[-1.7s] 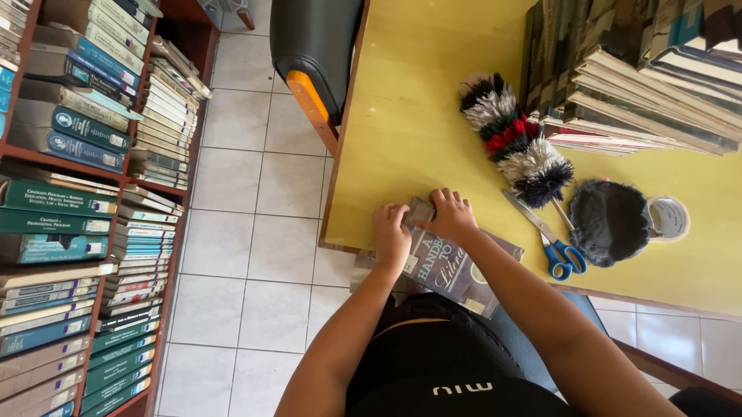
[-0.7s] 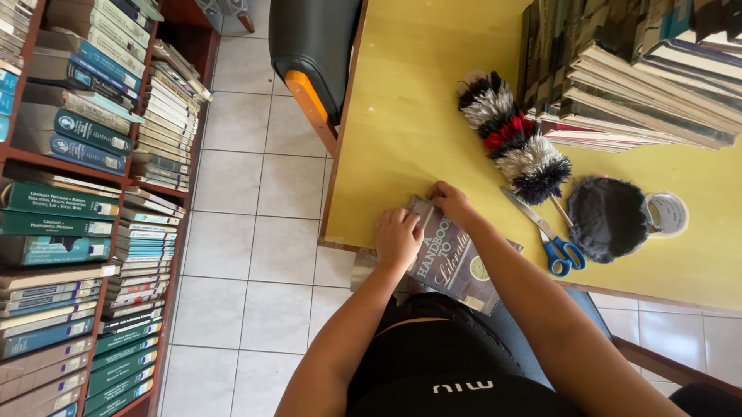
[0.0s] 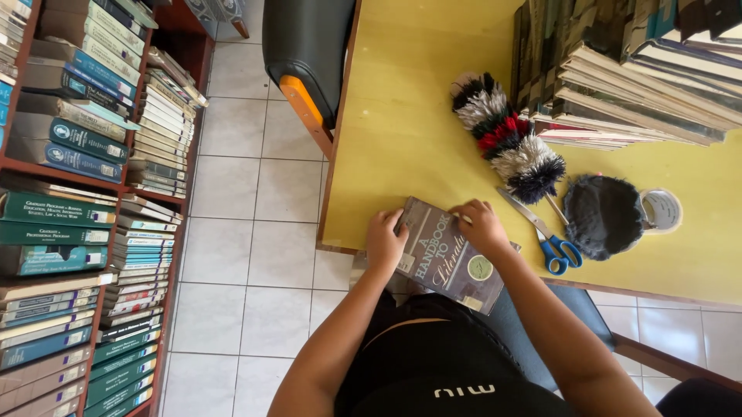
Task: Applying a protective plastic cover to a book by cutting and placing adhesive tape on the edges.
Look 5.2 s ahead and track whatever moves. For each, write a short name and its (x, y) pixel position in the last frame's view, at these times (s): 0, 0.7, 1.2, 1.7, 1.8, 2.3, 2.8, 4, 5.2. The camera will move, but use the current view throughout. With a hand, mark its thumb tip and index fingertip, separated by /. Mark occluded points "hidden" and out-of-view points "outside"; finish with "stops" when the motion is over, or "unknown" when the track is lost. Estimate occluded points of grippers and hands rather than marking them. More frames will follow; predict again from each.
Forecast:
brown Handbook to Literature book: (450, 255) (453, 217) (437, 225) (445, 217) (445, 214) (453, 215) (429, 227) (421, 213) (418, 226)
black, white and red duster: (507, 138) (507, 138) (507, 138) (507, 138) (507, 138) (507, 138) (500, 134) (411, 250) (529, 269)
left hand: (403, 225)/(402, 209) (391, 199)/(386, 190) (357, 232)/(351, 225) (398, 217)/(412, 202) (439, 252)/(443, 228) (459, 287)/(450, 259) (365, 288)/(361, 272) (363, 297)/(335, 259) (370, 286)/(363, 262)
right hand: (459, 219)/(453, 209) (452, 275)/(446, 254) (433, 279)/(424, 256) (494, 252)/(500, 234) (495, 256)/(500, 238) (472, 277)/(464, 267) (541, 195)/(544, 178) (489, 263)/(482, 249) (598, 274)/(599, 266)

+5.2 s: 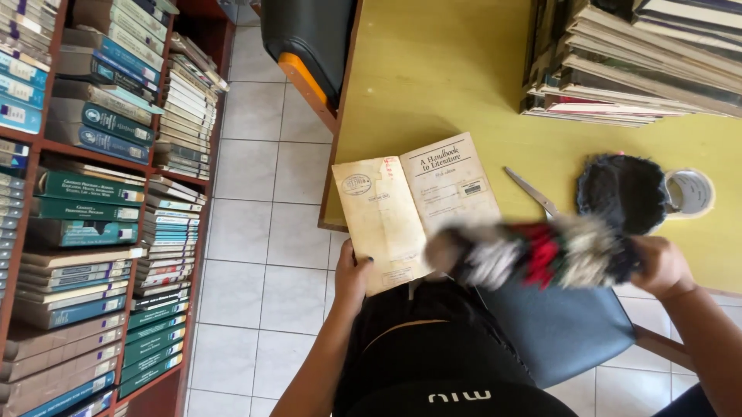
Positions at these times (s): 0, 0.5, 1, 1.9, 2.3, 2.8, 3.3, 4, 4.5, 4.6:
brown Handbook to Literature book: (420, 206) (451, 200) (452, 209) (457, 206) (458, 208) (468, 197) (482, 193) (444, 197) (427, 161) (434, 175)
black, white and red duster: (539, 254) (569, 164) stops
left hand: (369, 264)/(364, 241) (397, 251)/(420, 226) (420, 269)/(430, 245) (409, 273)/(410, 243) (426, 273)/(409, 252) (442, 258)/(433, 252) (463, 266)/(454, 258) (414, 233)/(389, 220) (398, 230)/(393, 195) (400, 241)/(405, 209)
right hand: (614, 261)/(615, 253) (516, 251)/(520, 229) (495, 269)/(492, 262) (493, 258)/(492, 250) (486, 261)/(477, 257) (470, 257)/(461, 262) (466, 257)/(459, 259) (454, 255)/(443, 256) (472, 224)/(465, 215) (492, 207)/(480, 189)

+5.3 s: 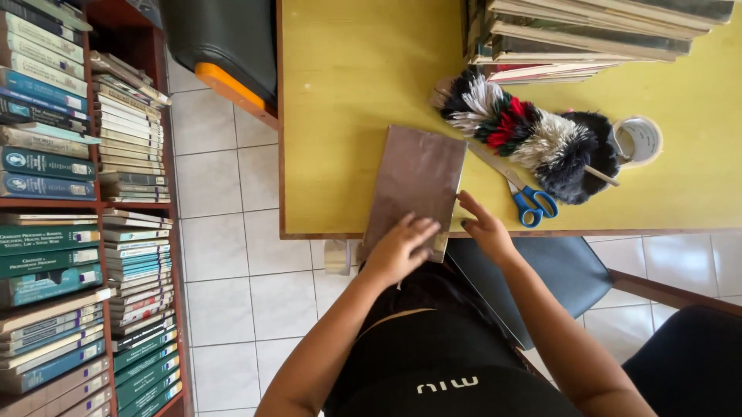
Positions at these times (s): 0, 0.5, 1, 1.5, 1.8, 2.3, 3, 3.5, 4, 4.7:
brown Handbook to Literature book: (415, 192) (417, 192) (419, 190) (418, 194) (421, 216) (426, 222) (374, 232) (387, 225) (377, 210) (302, 221)
black, white and red duster: (522, 130) (521, 127) (420, 247) (429, 203) (412, 221) (449, 105) (419, 130) (424, 115) (421, 216) (423, 65)
left hand: (423, 251)/(432, 228) (364, 239)/(368, 242) (341, 233)/(365, 243) (340, 244)/(370, 247) (393, 237)/(385, 241) (431, 260)/(404, 235) (387, 282)/(362, 261) (373, 286)/(350, 272) (381, 292)/(349, 271) (342, 294)/(291, 251)
right hand: (465, 224)/(462, 191) (585, 174)/(598, 156) (504, 255)/(504, 251) (519, 231)/(513, 225) (487, 236)/(495, 231) (521, 167)/(524, 172) (534, 180)/(539, 188) (521, 160)/(538, 173) (490, 227)/(499, 218) (465, 186)/(470, 196)

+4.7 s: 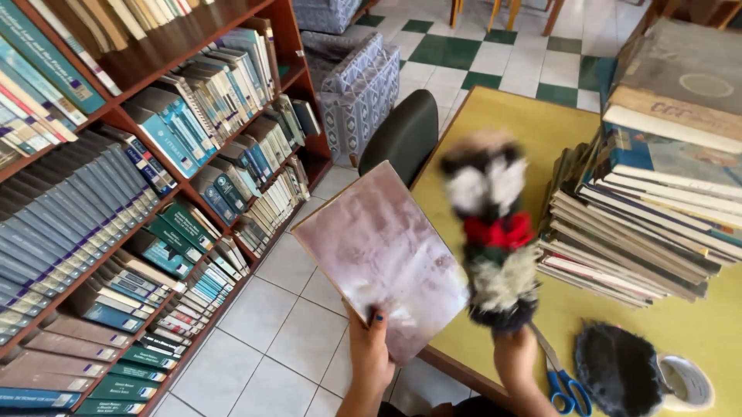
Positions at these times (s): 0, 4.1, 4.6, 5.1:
brown Handbook to Literature book: (383, 259) hidden hidden (105, 67)
gray book with striped spine: hidden (75, 55) (87, 41) (136, 28)
right hand: (497, 330)/(499, 341) (154, 93)/(144, 83) (107, 69)/(93, 51) (158, 56)/(153, 43)

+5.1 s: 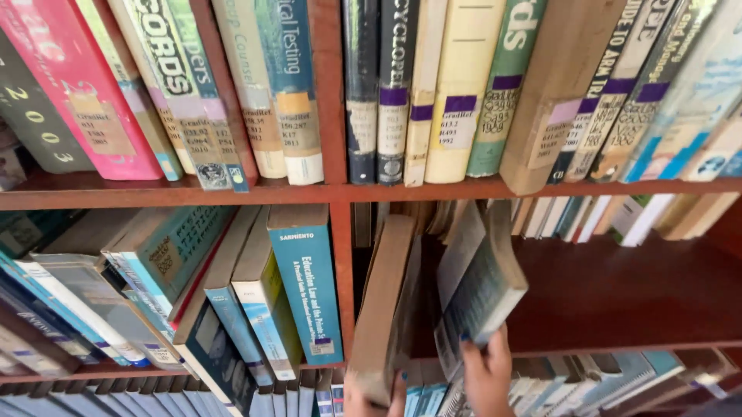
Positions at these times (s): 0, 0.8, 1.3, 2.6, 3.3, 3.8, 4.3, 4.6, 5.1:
brown Handbook to Literature book: (385, 307) (363, 269) (364, 277) (372, 243) hidden hidden hidden hidden hidden
gray book with striped spine: (478, 284) (384, 259) (385, 268) (389, 248) hidden hidden hidden hidden hidden
left hand: (402, 366)/(359, 345) (393, 320)/(374, 321) (390, 331)/(376, 328) outside unknown
right hand: (466, 338)/(479, 310) (405, 299)/(396, 266) (391, 270)/(382, 248) outside outside unknown

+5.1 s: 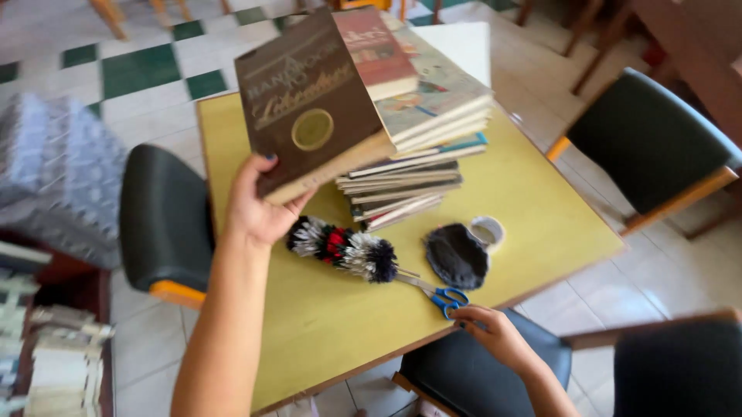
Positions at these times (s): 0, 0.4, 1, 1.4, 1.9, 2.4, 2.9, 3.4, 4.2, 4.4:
brown Handbook to Literature book: (311, 104) (255, 280) (308, 322) (312, 309) stops
blue-handled scissors: (432, 292) (432, 292) (432, 292) (432, 292) (432, 292) (439, 288) (443, 285) (483, 292) (437, 379) (417, 402)
roll of clear tape: (318, 411) (318, 411) (318, 411) (318, 411) (318, 411) (318, 411) (327, 416) outside outside outside
left hand: (273, 161)/(287, 151) (265, 339)/(237, 307) (352, 384)/(315, 351) (341, 382)/(315, 348) outside outside outside outside outside outside
right hand: (464, 324)/(451, 315) (392, 306)/(379, 301) (335, 389)/(331, 329) (331, 378)/(333, 315) (355, 378)/(358, 323) (447, 311)/(442, 295) (455, 308)/(456, 291) (497, 317)/(488, 307) (452, 391)/(437, 389) (427, 412)/(419, 406)

